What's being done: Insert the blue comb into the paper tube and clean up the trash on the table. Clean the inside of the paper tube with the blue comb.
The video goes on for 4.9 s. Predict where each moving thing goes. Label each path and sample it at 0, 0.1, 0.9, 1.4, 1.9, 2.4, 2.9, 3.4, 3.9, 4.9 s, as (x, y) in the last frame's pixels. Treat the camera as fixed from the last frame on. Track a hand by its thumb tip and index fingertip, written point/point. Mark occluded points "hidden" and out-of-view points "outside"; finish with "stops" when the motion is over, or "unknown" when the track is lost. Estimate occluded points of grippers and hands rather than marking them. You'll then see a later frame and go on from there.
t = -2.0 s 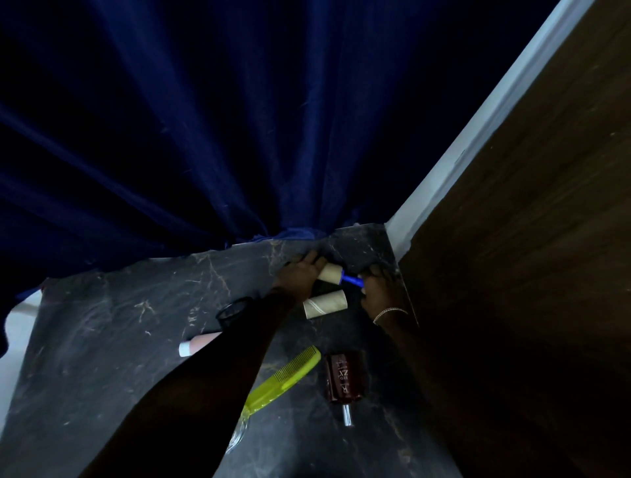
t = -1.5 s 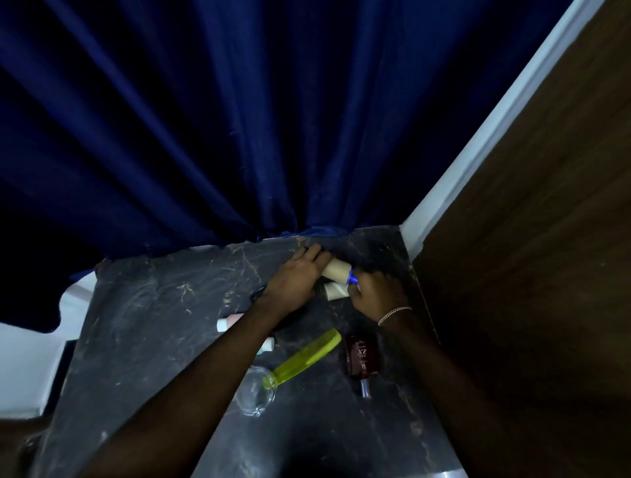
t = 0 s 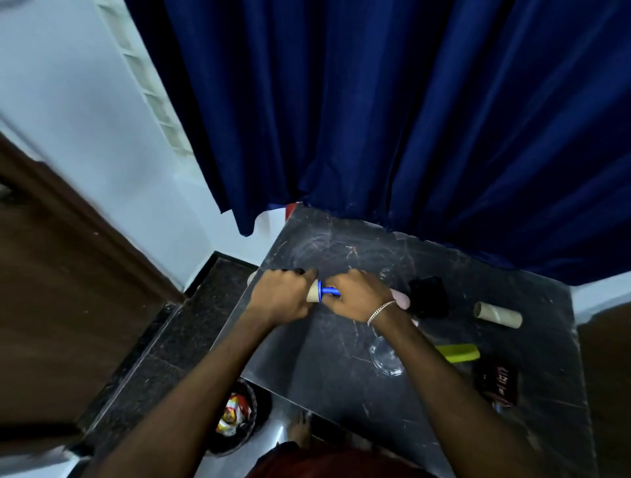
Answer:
blue plastic roller handle: (325, 291) (311, 292) (242, 309) (209, 321) (185, 348) (186, 355) (184, 358) (185, 355) (241, 340) (454, 316)
brown cardboard tube: (312, 291) (298, 292) (168, 338) (155, 378) (172, 407) (188, 410) (215, 405) (215, 405) hidden hidden
left hand: (304, 302)/(305, 284) (286, 308)/(287, 287) (174, 343)/(164, 328) (158, 380)/(146, 382) (174, 406)/(163, 406) (186, 409)/(177, 412) (182, 420)/(164, 417) (172, 426)/(149, 413) (193, 400)/(169, 371) (410, 326)/(406, 281)
right hand: (326, 296)/(335, 293) (311, 298)/(320, 294) (257, 313)/(271, 305) (225, 329)/(233, 324) (201, 353)/(205, 349) (201, 361)/(203, 358) (198, 365)/(203, 363) (201, 362)/(204, 362) (257, 353)/(263, 353) (462, 342)/(464, 336)

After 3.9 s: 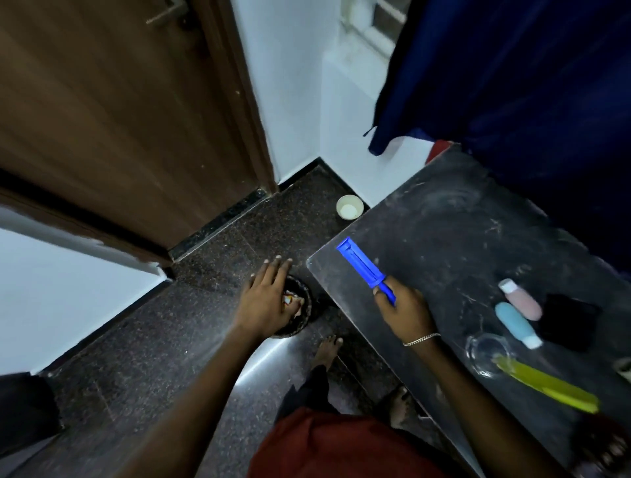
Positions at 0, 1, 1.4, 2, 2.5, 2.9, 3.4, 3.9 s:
blue plastic roller handle: (368, 270) outside outside outside outside outside outside outside
pale cardboard tube: (624, 369) (624, 369) (624, 369) (624, 369) outside outside (605, 346) (564, 321)
left hand: (300, 299)/(287, 261) (578, 362)/(605, 311) outside outside outside outside outside outside
right hand: (378, 291)/(383, 294) outside outside outside outside outside outside outside

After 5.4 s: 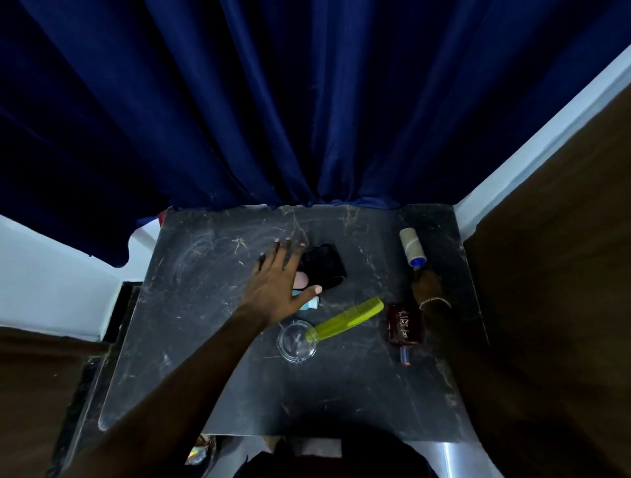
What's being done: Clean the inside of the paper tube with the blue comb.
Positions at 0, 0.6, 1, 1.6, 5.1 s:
blue plastic roller handle: (417, 262) (371, 259) (415, 250) (367, 252) (367, 243)
pale cardboard tube: (412, 245) (364, 243) (414, 233) (358, 236) (363, 226)
left hand: (319, 284)/(298, 245) (318, 280)/(297, 245) (317, 279)/(297, 243) (313, 278)/(294, 242) (299, 281)/(282, 247)
right hand: (420, 273)/(423, 277) (373, 266)/(380, 262) (412, 261)/(419, 264) (372, 259)/(380, 257) (372, 247)/(379, 247)

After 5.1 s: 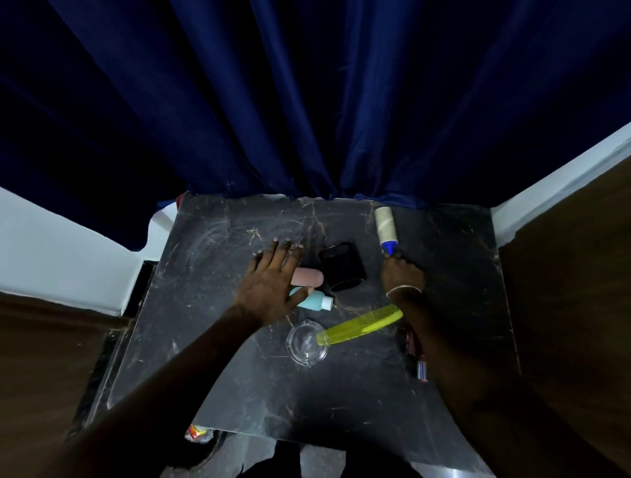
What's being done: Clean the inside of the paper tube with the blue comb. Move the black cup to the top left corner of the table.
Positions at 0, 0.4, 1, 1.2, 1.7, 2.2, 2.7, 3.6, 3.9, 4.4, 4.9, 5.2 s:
blue plastic roller handle: (389, 246) (429, 247) (415, 245) (381, 247) (435, 250) (450, 257) (405, 264) (434, 215) (428, 217) (430, 215) (431, 220) (431, 220)
pale cardboard tube: (385, 226) (429, 226) (414, 223) (375, 227) (436, 228) (451, 236) (392, 251) (423, 232) stops
left hand: (311, 284)/(295, 246) (309, 286)/(294, 246) (316, 288)/(299, 249) (316, 287)/(300, 248) (317, 289)/(302, 252) (337, 287)/(325, 247) (380, 273)/(394, 238) (427, 238)/(429, 220) (423, 241)/(426, 224) (428, 242)/(426, 221) (412, 248)/(401, 221) (387, 274)/(377, 242)
right hand: (394, 252)/(403, 252) (428, 259)/(434, 260) (417, 260)/(425, 261) (390, 256)/(399, 257) (437, 261)/(445, 265) (450, 268)/(454, 278) (410, 273)/(412, 286) (439, 201)/(451, 212) (431, 208)/(438, 213) (431, 225)/(435, 211) (431, 254)/(454, 224) (406, 284)/(430, 257)

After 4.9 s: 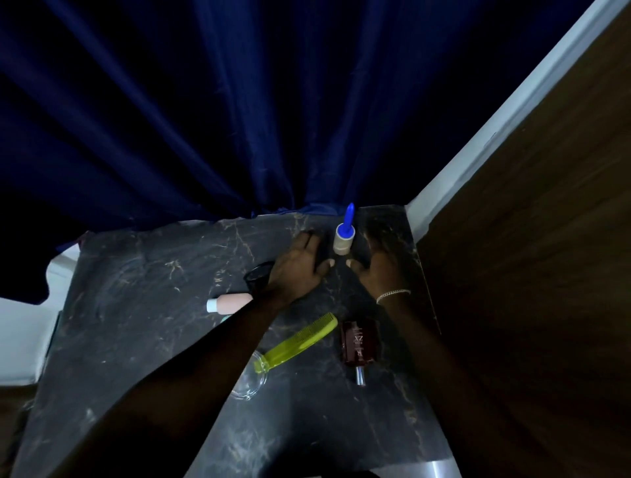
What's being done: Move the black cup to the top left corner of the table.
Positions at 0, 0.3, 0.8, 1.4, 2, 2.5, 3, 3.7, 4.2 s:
black mesh cup: (259, 278) (259, 278) (265, 288) (268, 282) (211, 269) (137, 273) (96, 271) (87, 262) (87, 267)
left hand: (330, 258)/(318, 233) (305, 291)/(293, 259) (251, 296)/(236, 279) (261, 280)/(250, 286) (200, 284)/(191, 270) (123, 301)/(108, 278) (76, 293)/(66, 274) (71, 280)/(58, 262) (75, 290)/(52, 269)
right hand: (348, 262)/(366, 229) (327, 297)/(347, 266) (269, 297)/(286, 277) (267, 285)/(286, 277) (212, 290)/(222, 264) (139, 301)/(148, 271) (94, 293)/(106, 263) (88, 280)/(97, 252) (93, 281)/(101, 247)

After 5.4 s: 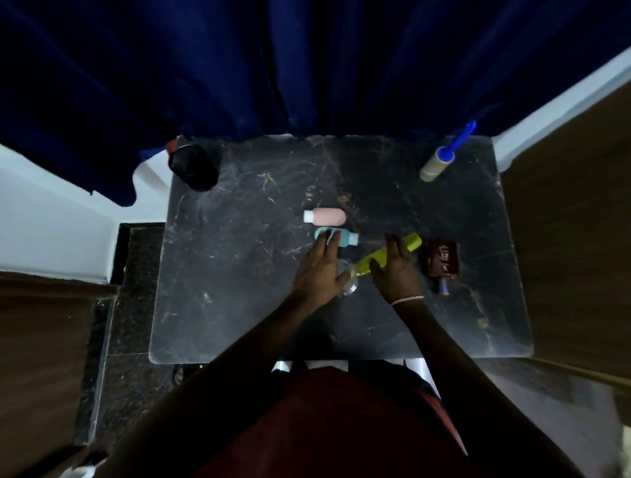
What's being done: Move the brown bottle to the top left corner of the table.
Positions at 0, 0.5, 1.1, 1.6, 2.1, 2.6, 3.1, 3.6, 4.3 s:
brown perfume bottle: (442, 260) (442, 260) (446, 260) (406, 245) (313, 202) (261, 184) (252, 168) (245, 163) (243, 163)
left hand: (351, 269)/(335, 230) (436, 278)/(423, 244) (443, 269)/(434, 251) (396, 253)/(403, 231) (301, 215)/(303, 201) (248, 200)/(246, 183) (229, 191)/(234, 194) (215, 210)/(215, 193) (213, 217)/(213, 197)
right hand: (374, 263)/(389, 236) (452, 269)/(466, 249) (454, 263)/(458, 249) (415, 244)/(414, 232) (334, 188)/(323, 203) (258, 202)/(261, 179) (247, 179)/(248, 158) (243, 171)/(243, 150) (244, 173)/(240, 151)

